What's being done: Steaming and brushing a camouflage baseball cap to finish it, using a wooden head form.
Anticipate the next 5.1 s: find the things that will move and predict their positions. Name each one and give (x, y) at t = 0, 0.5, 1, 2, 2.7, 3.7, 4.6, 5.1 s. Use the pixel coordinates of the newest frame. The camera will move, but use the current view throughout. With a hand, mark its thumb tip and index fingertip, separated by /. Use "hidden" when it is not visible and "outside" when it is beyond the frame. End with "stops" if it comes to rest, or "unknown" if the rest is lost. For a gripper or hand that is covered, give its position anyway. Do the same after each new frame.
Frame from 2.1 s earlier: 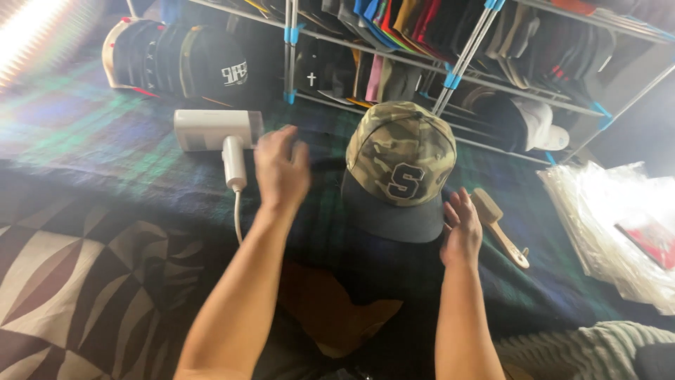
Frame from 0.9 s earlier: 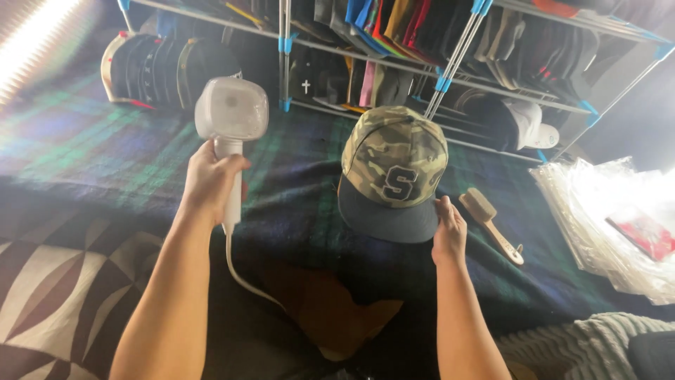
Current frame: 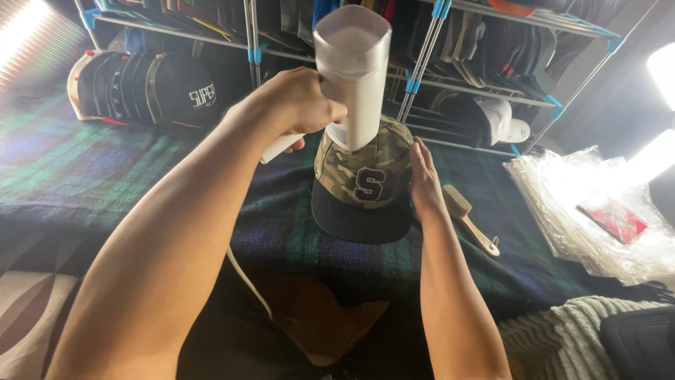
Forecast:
white handheld steamer: (346, 87) (358, 91) (321, 131) (296, 200) (261, 144) (369, 85) (354, 114) (302, 189)
left hand: (340, 114)/(328, 107) (345, 113)/(321, 111) (325, 168)/(304, 155) (324, 218)/(317, 226) (282, 170)/(268, 171) (360, 110)/(343, 105) (353, 156)/(330, 140) (322, 213)/(309, 208)
right hand: (417, 144)/(414, 136) (416, 143)/(414, 135) (419, 141)/(418, 137) (421, 143)/(419, 139) (417, 141)/(417, 135) (412, 129)/(412, 123) (412, 131)/(414, 125) (418, 133)/(417, 125)

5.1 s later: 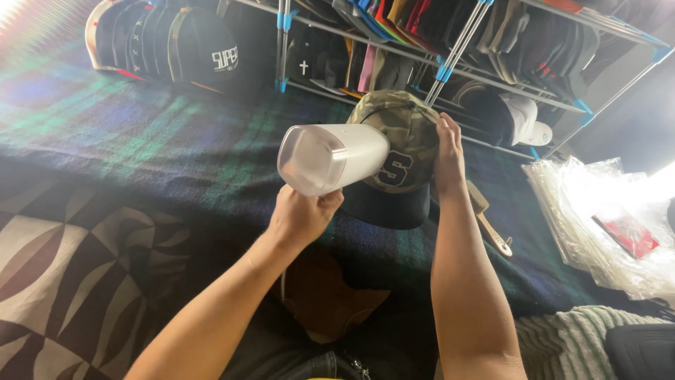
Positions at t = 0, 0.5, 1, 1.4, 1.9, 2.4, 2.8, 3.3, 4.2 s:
white handheld steamer: (329, 160) (300, 130) (299, 124) (316, 53) (396, 52) (315, 70) (305, 128) (316, 90) (516, 127)
left hand: (343, 188)/(329, 183) (309, 152)/(303, 159) (304, 140)/(293, 148) (324, 85)/(298, 61) (382, 55)/(367, 40) (324, 97)/(300, 97) (308, 152)/(298, 157) (314, 104)/(303, 120) (447, 224)/(461, 185)
right hand: (447, 120)/(446, 112) (445, 123)/(443, 115) (442, 123)/(439, 113) (441, 126)/(440, 114) (440, 123)/(439, 111) (441, 123)/(440, 112) (441, 123)/(438, 111) (443, 124)/(439, 111) (469, 146)/(460, 152)

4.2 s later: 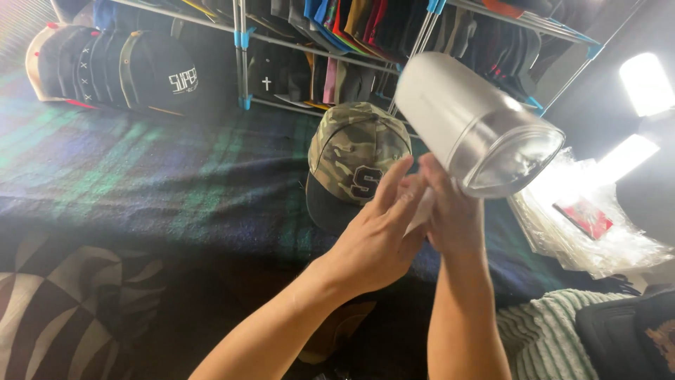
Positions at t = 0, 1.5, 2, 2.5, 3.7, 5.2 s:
white handheld steamer: (469, 129) (447, 128) (443, 205) (438, 210) (447, 83) (443, 150)
left hand: (418, 224)/(427, 187) (324, 203)/(316, 184) (326, 202)/(317, 181) (325, 203)/(316, 182) (327, 201)/(313, 182) (321, 204)/(310, 181)
right hand: (430, 150)/(423, 155) (431, 155)/(440, 164) (430, 226)/(418, 253) (426, 224)/(417, 237) (451, 88)/(466, 111) (435, 151)/(435, 173)

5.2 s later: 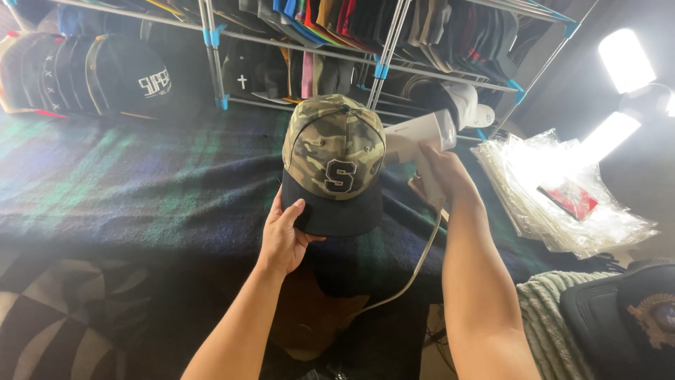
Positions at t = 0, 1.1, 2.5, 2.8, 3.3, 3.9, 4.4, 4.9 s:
white handheld steamer: (420, 140) (426, 98) (417, 97) (417, 126) (423, 178) (424, 163) (425, 86) (436, 157)
right hand: (411, 142)/(414, 164) (429, 97)/(438, 125) (403, 125)/(421, 136) (401, 154)/(419, 177) (411, 205)/(415, 216) (411, 189)/(413, 204) (432, 92)/(448, 114) (443, 168)/(429, 183)

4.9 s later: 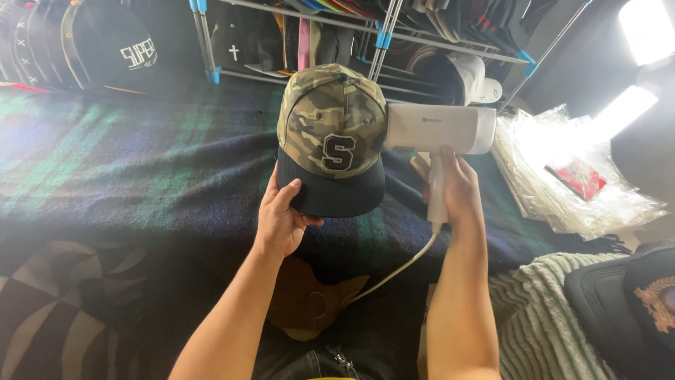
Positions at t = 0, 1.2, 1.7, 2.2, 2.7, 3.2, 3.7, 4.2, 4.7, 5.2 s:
white handheld steamer: (439, 133) (307, 95) (395, 153) (393, 161) (287, 142) (280, 99) (420, 151) (342, 162) (264, 121) (344, 127)
camouflage baseball cap: (331, 141) (331, 151) (332, 139) (333, 138) (342, 131) (337, 155) (333, 140) (329, 136) (338, 136) (326, 136)
left hand: (295, 183)/(281, 157) (297, 181)/(285, 150) (264, 171)/(294, 155) (239, 173)/(290, 147) (237, 180)/(297, 160) (232, 177)/(294, 155) (234, 171)/(287, 149) (232, 176)/(294, 153) (227, 178)/(295, 156) (230, 174)/(290, 153)
right hand: (446, 145)/(431, 161) (317, 149)/(343, 104) (408, 188)/(406, 163) (403, 190)/(405, 164) (295, 179)/(321, 157) (272, 142)/(310, 121) (431, 169)/(437, 157) (350, 196)/(365, 176) (272, 153)/(296, 131) (352, 159)/(388, 168)

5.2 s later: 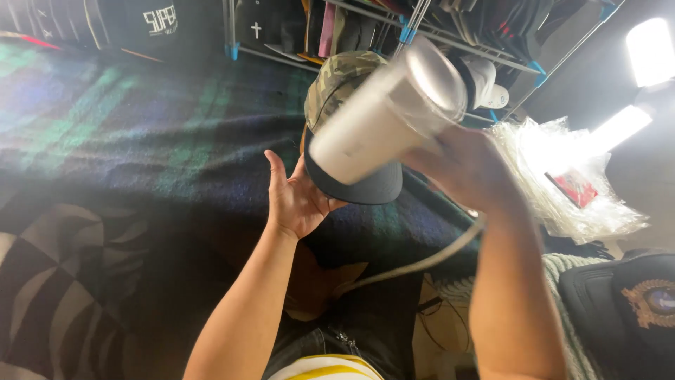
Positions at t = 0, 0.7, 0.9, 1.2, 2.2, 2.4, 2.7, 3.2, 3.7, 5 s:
white handheld steamer: (388, 116) (406, 161) (365, 146) (309, 102) (395, 192) (386, 177) (440, 76) (498, 88) (461, 35) (443, 168)
left hand: (259, 152)/(318, 137) (265, 151)/(321, 135) (266, 154)/(321, 141) (260, 153)/(322, 139) (315, 160)/(323, 143) (319, 163)/(325, 149) (321, 166)/(322, 147) (309, 146)/(272, 119) (316, 108)/(309, 93) (304, 151)/(296, 133)
right hand: (397, 148)/(422, 160) (416, 192)/(424, 181) (372, 176)/(388, 168) (312, 142)/(330, 120) (416, 219)/(419, 199) (410, 203)/(415, 178) (420, 124)/(447, 122) (485, 105)/(488, 132) (465, 45)/(463, 68) (425, 185)/(410, 206)

